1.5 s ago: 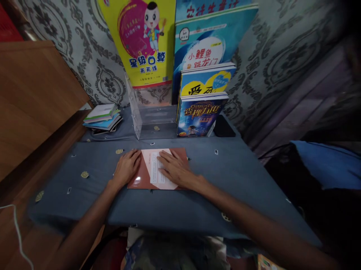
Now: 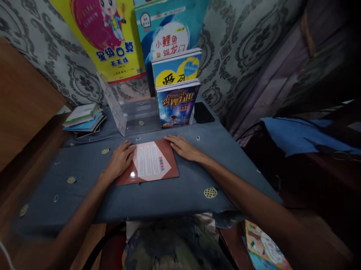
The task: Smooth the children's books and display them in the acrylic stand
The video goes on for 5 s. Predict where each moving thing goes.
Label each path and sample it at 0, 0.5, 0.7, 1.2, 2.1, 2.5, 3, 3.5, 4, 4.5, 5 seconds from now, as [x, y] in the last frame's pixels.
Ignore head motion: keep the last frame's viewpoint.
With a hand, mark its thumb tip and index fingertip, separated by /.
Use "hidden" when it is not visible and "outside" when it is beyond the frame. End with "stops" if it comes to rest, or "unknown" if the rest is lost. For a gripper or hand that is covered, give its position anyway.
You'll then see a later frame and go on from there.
left hand: [133, 152]/[136, 147] [156, 149]/[160, 143] [162, 153]/[168, 147] [170, 175]/[179, 171] [167, 178]/[178, 176] [167, 178]/[178, 176] [166, 179]/[177, 176] [133, 175]/[138, 166] [120, 155]/[126, 148] [116, 180]/[123, 173] [117, 197]/[123, 188]
right hand: [171, 143]/[161, 138] [171, 143]/[161, 137] [171, 143]/[161, 137] [170, 144]/[162, 137] [185, 180]/[172, 173] [175, 157]/[165, 151] [170, 145]/[164, 141] [169, 147]/[164, 141] [169, 147]/[164, 141] [169, 148]/[164, 142] [162, 153]/[155, 149]

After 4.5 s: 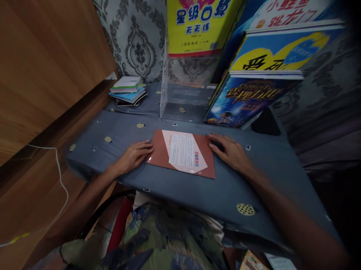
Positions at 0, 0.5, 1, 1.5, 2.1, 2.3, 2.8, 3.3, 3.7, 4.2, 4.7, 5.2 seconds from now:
left hand: [147, 154]/[154, 151] [146, 169]/[153, 164] [145, 168]/[151, 165] [145, 167]/[151, 162] [146, 166]/[151, 163] [154, 168]/[157, 162] [187, 188]/[191, 170] [168, 171]/[172, 158] [166, 168]/[185, 160] [164, 168]/[186, 160] [169, 164]/[188, 157] [168, 159]/[182, 155]
right hand: [210, 145]/[205, 137] [200, 147]/[193, 140] [146, 163]/[140, 154] [148, 144]/[147, 134] [182, 144]/[183, 132] [195, 144]/[196, 132] [195, 145]/[196, 133] [196, 144]/[196, 133] [197, 144]/[196, 133] [197, 144]/[197, 133] [198, 144]/[197, 133] [204, 140]/[198, 136]

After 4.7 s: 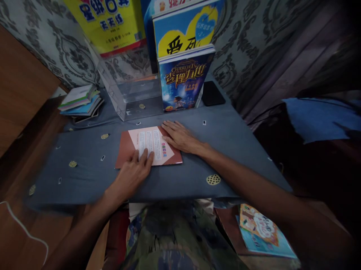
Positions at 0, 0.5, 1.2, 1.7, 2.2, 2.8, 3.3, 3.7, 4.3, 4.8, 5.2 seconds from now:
children's picture puzzle book with reddish-brown and white cover: [149, 146] [149, 145] [153, 115] [157, 145] stops
left hand: [140, 167]/[156, 153] [137, 163]/[149, 153] [124, 121]/[127, 115] [139, 143]/[137, 133] [138, 137]/[139, 133] [138, 134]/[140, 130] [138, 134]/[141, 131] [138, 135]/[141, 130] [138, 134]/[141, 130] [138, 134]/[142, 129] [140, 133]/[146, 126]
right hand: [162, 136]/[159, 126] [164, 132]/[160, 129] [178, 125]/[171, 125] [165, 141]/[173, 146] [172, 131]/[173, 132] [170, 134]/[167, 130] stops

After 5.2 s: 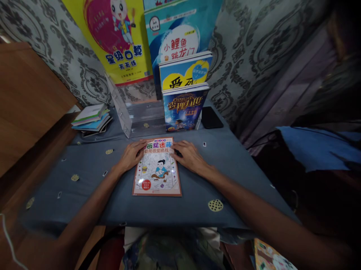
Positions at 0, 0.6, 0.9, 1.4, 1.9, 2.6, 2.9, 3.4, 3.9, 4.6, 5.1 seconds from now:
left hand: [143, 151]/[148, 144] [152, 147]/[157, 142] [159, 146]/[166, 141] [167, 144]/[175, 139] [168, 145]/[174, 143] [172, 183]/[185, 184] [171, 201]/[185, 198] [167, 208]/[180, 197] [132, 208]/[146, 196] [139, 173]/[149, 168] [146, 154]/[153, 150]
right hand: [171, 154]/[169, 150] [171, 152]/[169, 150] [172, 151]/[170, 151] [172, 151]/[170, 150] [179, 146]/[172, 134] [173, 147]/[171, 136] [171, 150]/[170, 138] [171, 185]/[159, 160] stops

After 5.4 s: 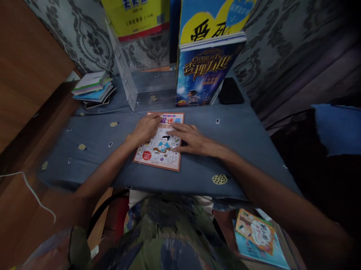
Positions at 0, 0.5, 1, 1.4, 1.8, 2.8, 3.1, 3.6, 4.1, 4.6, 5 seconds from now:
children's picture puzzle book with reddish-brown and white cover: [161, 141] [160, 140] [151, 141] stops
left hand: [159, 123]/[163, 120] [160, 124]/[163, 120] [175, 127]/[168, 123] [180, 129]/[175, 125] [177, 123]/[175, 127] [180, 127]/[175, 126] [176, 126]/[178, 124] [177, 127]/[186, 123] [177, 128]/[182, 125] [166, 120]/[170, 116] [163, 126]/[171, 122]
right hand: [171, 150]/[165, 132] [171, 134]/[171, 116] [184, 121]/[176, 114] [188, 118]/[179, 112] [193, 113]/[185, 108] [185, 122]/[179, 119] [188, 120]/[180, 116] [188, 120]/[181, 118] [186, 127]/[177, 123] [176, 124]/[166, 115] [177, 129]/[166, 121]

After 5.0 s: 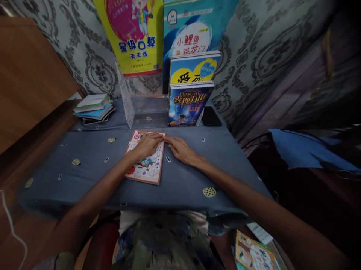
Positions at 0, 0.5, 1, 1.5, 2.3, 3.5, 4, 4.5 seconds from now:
left hand: [158, 143]/[165, 140] [157, 152]/[165, 151] [152, 170]/[162, 168] [152, 186]/[156, 181] [156, 175]/[159, 172] [150, 188]/[157, 180] [128, 186]/[135, 179] [128, 161]/[132, 156]
right hand: [170, 146]/[161, 139] [170, 156]/[160, 146] [168, 172]/[156, 163] [165, 184]/[152, 176] [168, 174]/[156, 166] [167, 185]/[154, 181] [160, 182]/[153, 182] [153, 166]/[150, 153]

